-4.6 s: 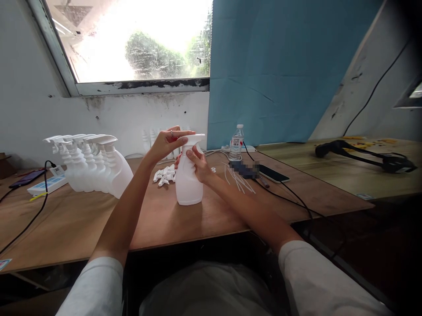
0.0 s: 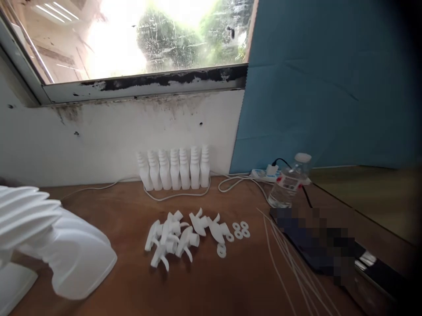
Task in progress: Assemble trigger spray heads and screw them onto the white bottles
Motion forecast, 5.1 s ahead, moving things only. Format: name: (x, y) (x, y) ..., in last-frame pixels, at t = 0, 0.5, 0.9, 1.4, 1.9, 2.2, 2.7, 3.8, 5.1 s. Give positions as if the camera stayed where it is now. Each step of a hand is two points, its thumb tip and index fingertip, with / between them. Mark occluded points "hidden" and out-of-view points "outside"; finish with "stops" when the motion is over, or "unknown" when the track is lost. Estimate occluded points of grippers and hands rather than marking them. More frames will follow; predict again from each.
white trigger spray head: hidden hidden hidden (168, 237) (157, 251) (200, 294) (198, 304) (198, 311) (207, 315)
small white washer: (222, 248) (222, 248) (222, 248) (222, 256) (223, 265) (224, 272) (206, 315) hidden hidden

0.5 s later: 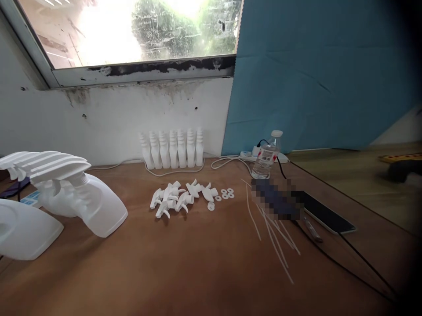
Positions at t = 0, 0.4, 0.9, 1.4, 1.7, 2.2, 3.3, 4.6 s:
white trigger spray head: hidden hidden (171, 199) (163, 204) (196, 226) (195, 233) (195, 237) (201, 239)
small white washer: (211, 205) (211, 205) (212, 207) (213, 209) (214, 211) (200, 232) hidden hidden

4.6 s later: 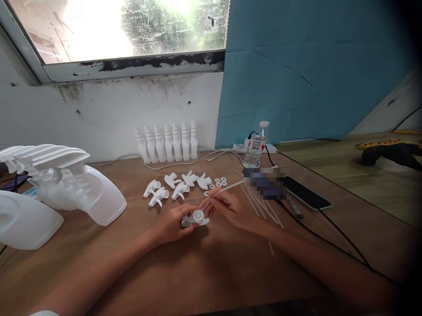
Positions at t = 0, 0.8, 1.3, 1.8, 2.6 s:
white trigger spray head: (196, 219) (196, 219) (198, 218) (195, 216) (101, 107)
white plastic bottle: (194, 141) (194, 141) (194, 141) (199, 156) (212, 198)
thin translucent dip tube: (226, 189) (221, 187) (214, 176) (205, 174) (183, 127)
left hand: (196, 225)/(200, 211) (197, 225)/(202, 214) (197, 225)/(201, 212) (198, 223)/(197, 210) (111, 114)/(96, 92)
right hand: (212, 201)/(209, 202) (199, 210)/(205, 217) (200, 171)/(197, 174) unknown

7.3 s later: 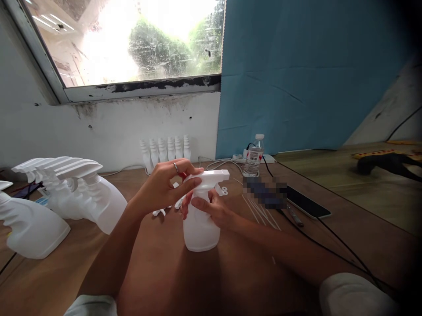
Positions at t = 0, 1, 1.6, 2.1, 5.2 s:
white trigger spray head: (208, 180) (208, 180) (208, 181) (209, 184) (84, 170)
white plastic bottle: (201, 225) (201, 227) (203, 229) (201, 231) (107, 201)
right hand: (197, 199)/(189, 202) (206, 194)/(191, 203) (199, 197)/(187, 201) (218, 198)/(186, 201) (113, 235)/(118, 203)

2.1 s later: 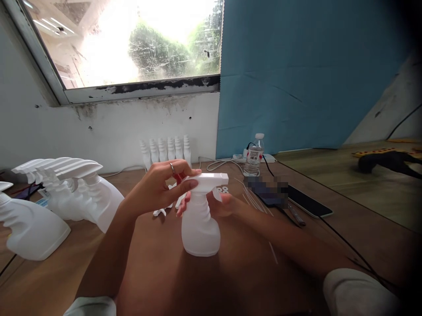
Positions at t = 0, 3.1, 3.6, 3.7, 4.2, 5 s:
white trigger spray head: (208, 182) (84, 170) (89, 164) (89, 164) (93, 163) (93, 163)
white plastic bottle: (200, 229) (107, 201) (109, 193) (109, 193) (114, 197) (114, 197)
white trigger spray head: (163, 206) (163, 206) (163, 206) (163, 206) (163, 206) (173, 213)
right hand: (217, 196)/(186, 200) (113, 236)/(117, 203) (120, 227)/(122, 197) (121, 226)/(122, 197) (202, 199)/(202, 205) (211, 208)/(207, 210)

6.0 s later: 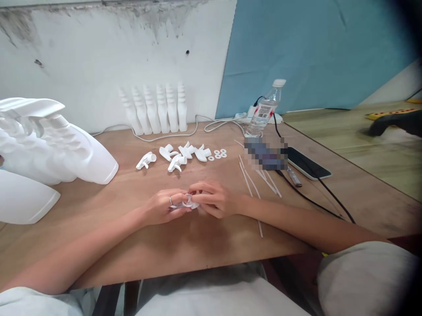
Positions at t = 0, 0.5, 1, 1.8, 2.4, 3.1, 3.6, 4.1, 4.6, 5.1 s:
white trigger spray head: (185, 203) (184, 202) (186, 204) (186, 203) (189, 203) (188, 204) (189, 203) (188, 204) (183, 203) (193, 194)
thin translucent dip tube: hidden hidden hidden (224, 153) (239, 157) (256, 173) (228, 152) (228, 185) (213, 153) (194, 137)
left hand: (188, 209)/(190, 203) (187, 205)/(182, 203) (189, 208)/(191, 200) (189, 209)/(190, 196) (192, 209)/(196, 196) (192, 210)/(197, 197) (191, 209)/(196, 195) (193, 210)/(194, 200) (164, 153)/(163, 151) (138, 125)/(128, 120)
right hand: (201, 202)/(191, 204) (197, 202)/(184, 198) (242, 177)/(263, 180) (221, 166)/(221, 161) (211, 179)/(214, 178) (211, 193)/(201, 203) (194, 192)/(192, 195) (193, 197)/(194, 206) (191, 211)/(190, 199) (196, 196)/(197, 182)

